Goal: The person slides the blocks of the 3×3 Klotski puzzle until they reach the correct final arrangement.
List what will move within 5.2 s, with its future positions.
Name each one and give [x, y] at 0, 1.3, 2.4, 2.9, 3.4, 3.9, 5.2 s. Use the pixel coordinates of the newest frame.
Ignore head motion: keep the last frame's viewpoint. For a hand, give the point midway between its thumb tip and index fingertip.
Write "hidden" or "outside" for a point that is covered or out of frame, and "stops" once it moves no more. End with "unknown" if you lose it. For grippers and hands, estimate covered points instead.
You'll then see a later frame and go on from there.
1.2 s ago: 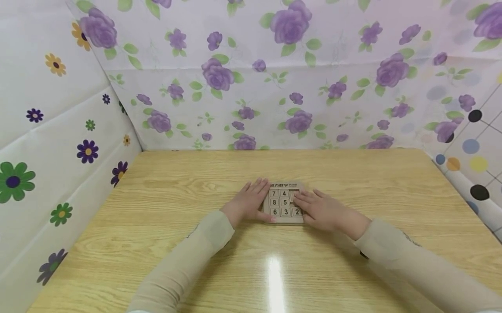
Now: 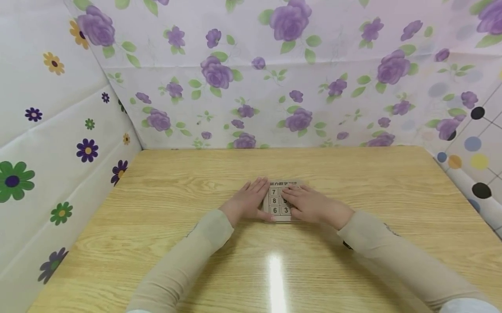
wooden number 7 tile: [274, 192] [274, 191] [281, 192] stops
right hand: [282, 199] [272, 199] [274, 200] [280, 200] [277, 205] [275, 199] [277, 209]

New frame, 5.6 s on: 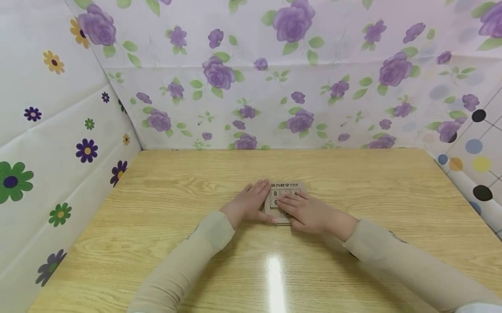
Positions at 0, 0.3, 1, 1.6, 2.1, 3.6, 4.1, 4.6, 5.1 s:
wooden number 1 tile: hidden hidden hidden [297, 201] [297, 201] [298, 211] stops
wooden number 2 tile: hidden hidden hidden [298, 212] [288, 211] stops
wooden number 3 tile: hidden [286, 212] [277, 212] stops
right hand: [280, 209] [288, 214] [279, 217] [298, 215] [290, 216] [297, 215] [292, 201] [296, 210] [289, 202]

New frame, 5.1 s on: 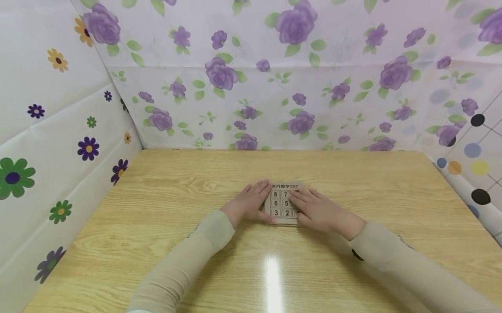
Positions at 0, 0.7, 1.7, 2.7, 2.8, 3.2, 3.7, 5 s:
wooden number 7 tile: [285, 194] [296, 195] hidden hidden hidden hidden [296, 195] [296, 195]
wooden number 8 tile: [275, 194] [275, 194] [281, 194] hidden hidden hidden [285, 195] [285, 195]
right hand: [289, 203] [292, 201] [275, 202] stops

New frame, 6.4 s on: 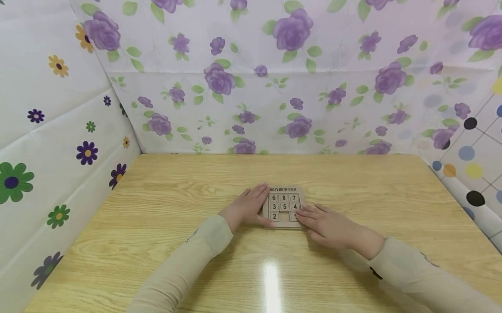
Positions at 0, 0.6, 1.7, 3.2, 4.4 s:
wooden number 1 tile: [296, 217] [286, 216] stops
right hand: [298, 221] [289, 221] [298, 223] [293, 214] [290, 204]

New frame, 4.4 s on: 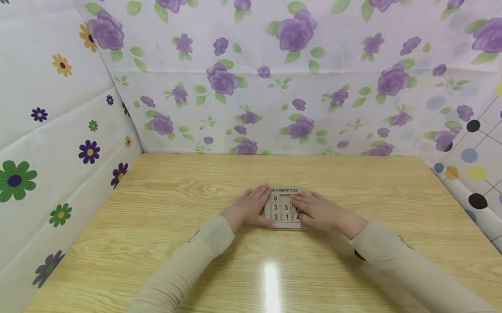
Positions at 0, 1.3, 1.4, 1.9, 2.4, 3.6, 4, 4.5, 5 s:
wooden number 1 tile: [287, 217] [287, 217] [287, 217] [287, 217] [287, 217] hidden hidden [287, 217] [277, 217]
wooden number 2 tile: [276, 217] [276, 217] [276, 217] [276, 217] [276, 217] [276, 208] stops
wooden number 6 tile: [275, 198] [285, 198] stops
right hand: [291, 205] [285, 206] [285, 206] [278, 216] [277, 207] [279, 214] [280, 213] [288, 221] [279, 221]

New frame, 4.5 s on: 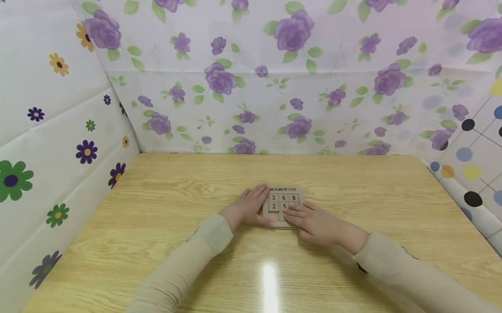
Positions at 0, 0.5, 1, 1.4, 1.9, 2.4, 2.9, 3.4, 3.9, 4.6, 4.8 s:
wooden number 1 tile: [285, 217] [275, 216] stops
wooden number 4 tile: hidden hidden hidden [296, 216] [288, 217] stops
wooden number 7 tile: hidden hidden [295, 206] [295, 206] [295, 206] [295, 206] [295, 208] [296, 217] stops
right hand: [286, 220] [277, 220] [289, 219] [302, 220] [294, 221] [293, 218] [297, 213] [299, 221] [298, 212] [295, 204] [294, 206]

